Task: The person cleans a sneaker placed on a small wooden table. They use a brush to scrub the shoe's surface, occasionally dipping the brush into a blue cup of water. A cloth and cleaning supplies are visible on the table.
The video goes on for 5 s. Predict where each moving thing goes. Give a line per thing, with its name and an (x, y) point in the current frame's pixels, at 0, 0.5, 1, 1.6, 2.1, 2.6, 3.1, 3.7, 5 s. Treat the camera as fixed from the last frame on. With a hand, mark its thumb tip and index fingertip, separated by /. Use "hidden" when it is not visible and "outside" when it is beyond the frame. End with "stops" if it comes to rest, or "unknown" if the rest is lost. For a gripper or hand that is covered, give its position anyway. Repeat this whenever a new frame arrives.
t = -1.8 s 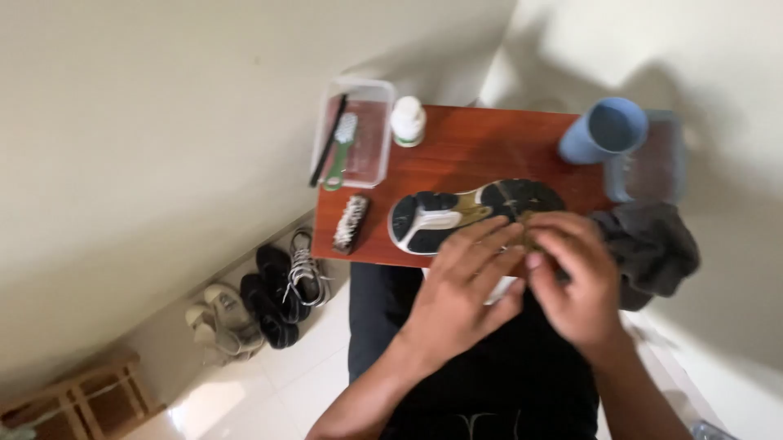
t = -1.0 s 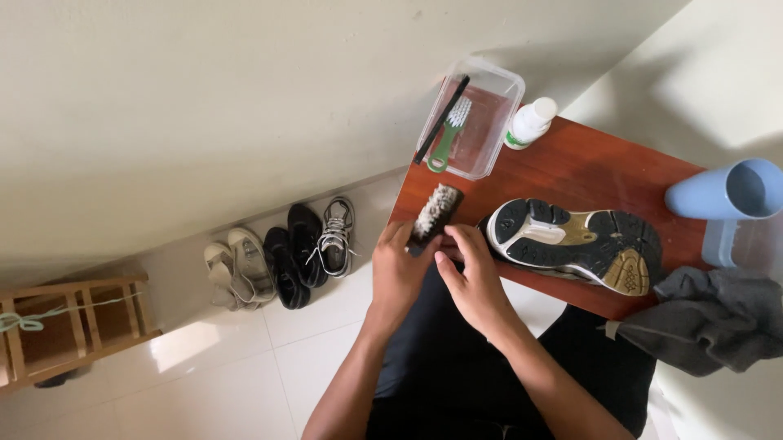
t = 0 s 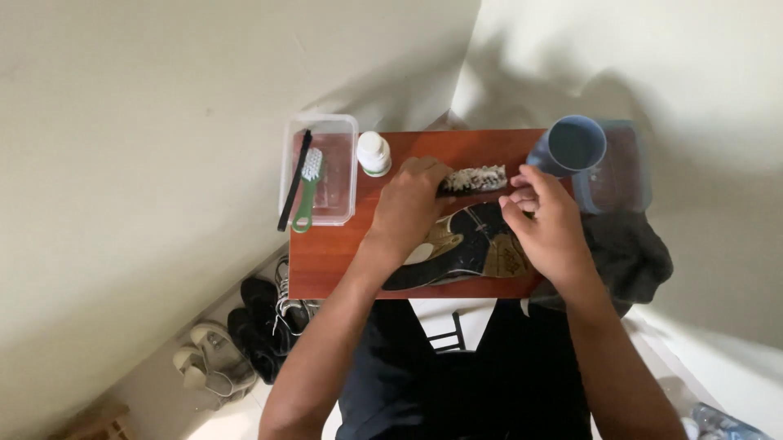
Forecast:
dark scrub brush with white bristles: (472, 182) (455, 187) (464, 185) stops
blue plastic cup: (568, 147) (568, 147) (567, 147) (572, 139) (450, 138) (363, 166) (353, 168) (352, 167) (346, 166)
left hand: (447, 206)/(448, 178) (434, 201)/(435, 180) (468, 187)/(451, 169) (484, 211)/(474, 180) (374, 211)/(355, 174) (281, 226)/(267, 198) (278, 226)/(269, 205) (289, 225)/(277, 206) (374, 272)/(360, 240)
right hand: (508, 198)/(526, 168) (567, 180)/(584, 163) (539, 167)/(627, 114) (548, 157)/(615, 113) (422, 176)/(456, 92) (343, 205)/(342, 127) (333, 199)/(329, 130) (332, 196)/(330, 122) (328, 190)/(327, 117)

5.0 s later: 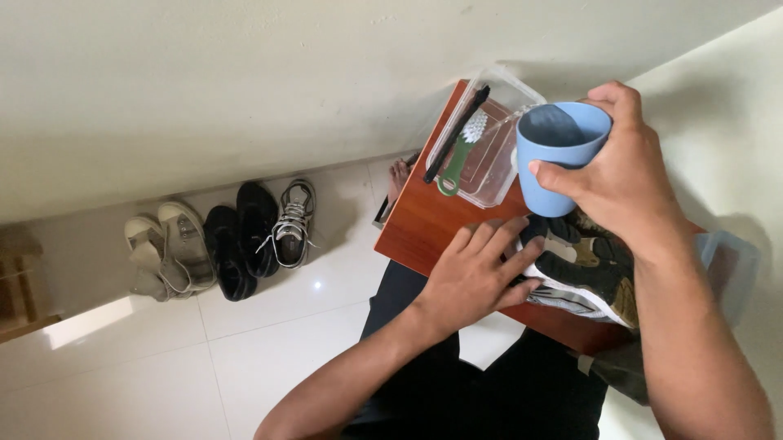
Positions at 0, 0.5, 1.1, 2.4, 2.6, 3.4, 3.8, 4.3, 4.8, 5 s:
dark scrub brush with white bristles: (545, 212) (545, 212) (545, 212) (545, 212) (545, 212) (545, 212) (539, 209) (529, 213) (565, 209) (595, 244)
blue plastic cup: (560, 155) (562, 154) (575, 143) (762, 235) (734, 232) (721, 234) stops
white sneaker with black and gold sole: (566, 266) (567, 267) (569, 266) (540, 257) (530, 256) (545, 259) (552, 259) (564, 283) (568, 280) (568, 277)
left hand: (541, 280)/(539, 239) (541, 286)/(535, 247) (551, 288)/(536, 248) (659, 259)/(659, 237) (637, 245)/(636, 230) (602, 218)/(600, 207) (579, 235)/(578, 209) (548, 309)/(591, 262) (584, 308)/(579, 252) (581, 292)/(580, 244)
right hand: (539, 172)/(592, 97) (539, 169)/(591, 97) (541, 179)/(616, 88) (705, 240)/outside (684, 233)/(782, 230) (665, 239)/(703, 224) (611, 228)/(592, 213) (586, 230)/(584, 206) (639, 244)/(648, 218) (677, 281)/(697, 252)

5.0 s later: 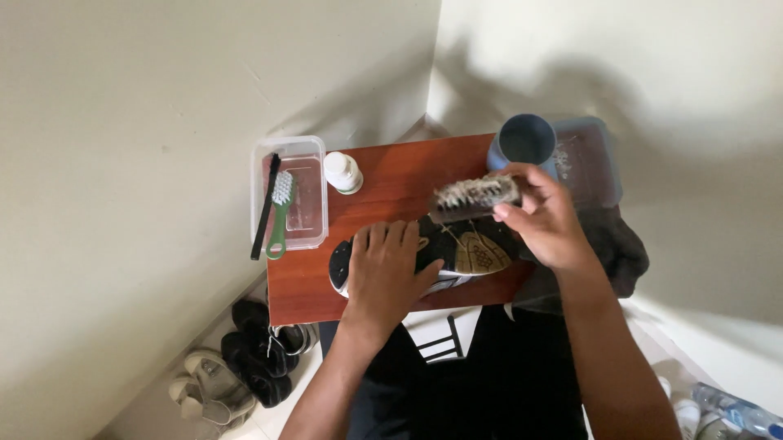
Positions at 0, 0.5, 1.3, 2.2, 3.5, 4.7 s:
dark scrub brush with white bristles: (477, 198) (612, 178) (566, 147) (654, 153) (465, 226) (460, 247)
white sneaker with black and gold sole: (431, 254) (405, 247) (411, 241) (411, 241) (427, 268) (420, 272)
left hand: (441, 263)/(411, 226) (495, 251)/(473, 214) (568, 224)/(566, 193) (594, 220)/(598, 178) (425, 300)/(427, 248) (427, 297)/(433, 256)
right hand: (493, 211)/(498, 175) (654, 148)/(646, 157) (564, 162)/(573, 144) (657, 171)/(678, 146) (469, 247)/(470, 210) (466, 270)/(448, 236)

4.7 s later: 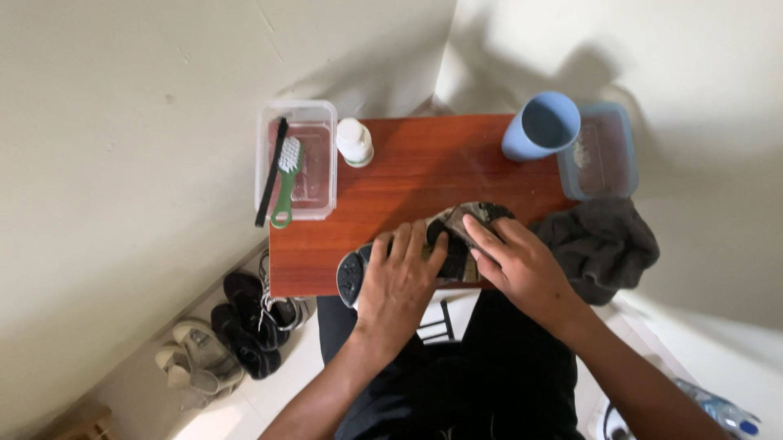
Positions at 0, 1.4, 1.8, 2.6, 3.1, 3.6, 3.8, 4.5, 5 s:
dark scrub brush with white bristles: (471, 229) (477, 235) (444, 202) (466, 221) (474, 229) (468, 234) (475, 250) (474, 278) (483, 265)
left hand: (432, 278)/(443, 236) (433, 282)/(445, 241) (434, 282)/(447, 244) (434, 286)/(446, 242) (435, 285)/(445, 239) (438, 284)/(445, 238) (442, 287)/(445, 240) (443, 287)/(443, 241) (437, 268)/(428, 225)
right hand: (475, 253)/(460, 217) (484, 260)/(467, 223) (450, 221)/(432, 186) (466, 245)/(465, 206) (468, 255)/(467, 215) (469, 259)/(470, 223) (470, 271)/(472, 234) (471, 300)/(467, 266) (480, 285)/(488, 245)

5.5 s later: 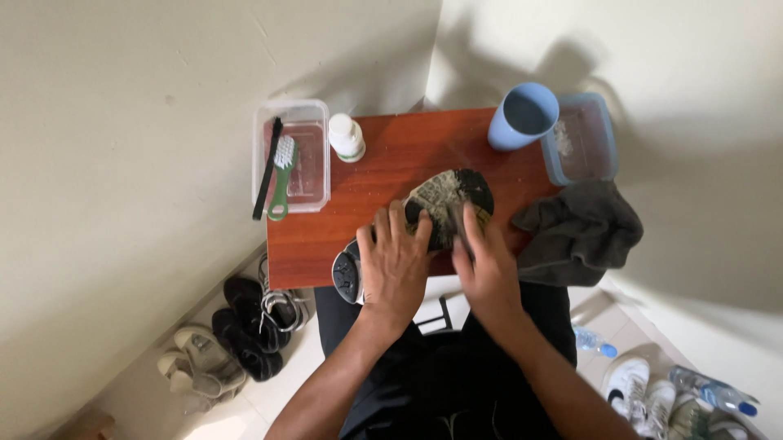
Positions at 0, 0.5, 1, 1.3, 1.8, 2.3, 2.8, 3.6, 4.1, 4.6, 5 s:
dark scrub brush with white bristles: (461, 227) (457, 224) (466, 225) (454, 204) (433, 197) (480, 257) (442, 197) (472, 220) (458, 248) (463, 255) (479, 234)
right hand: (459, 240)/(468, 199) (451, 236)/(460, 197) (460, 242)/(459, 204) (454, 221)/(439, 185) (439, 214)/(421, 182) (483, 276)/(472, 241) (446, 213)/(428, 177) (464, 237)/(455, 195) (455, 266)/(452, 228) (458, 274)/(459, 239) (475, 246)/(482, 209)

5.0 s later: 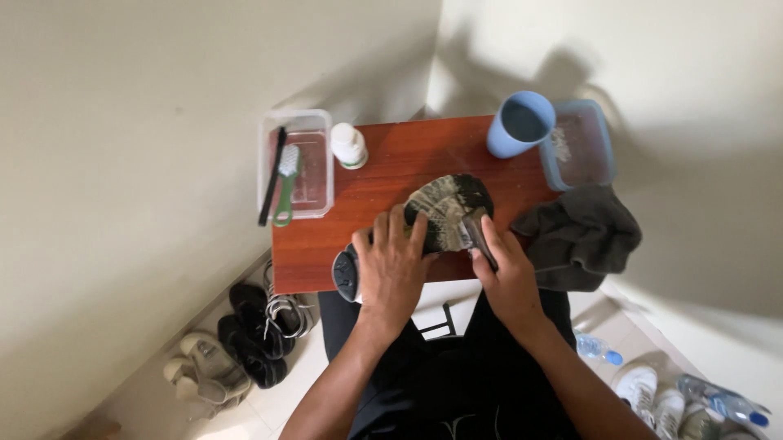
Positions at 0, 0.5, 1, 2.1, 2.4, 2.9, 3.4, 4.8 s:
dark scrub brush with white bristles: (480, 238) (474, 222) (459, 186) (477, 232) (467, 248) (471, 257) (478, 242) (477, 247)
right hand: (475, 251)/(482, 214) (473, 235)/(476, 200) (460, 199)/(459, 165) (472, 246)/(478, 207) (463, 264)/(467, 225) (466, 271)/(476, 232) (474, 256)/(487, 220) (471, 262)/(482, 223)

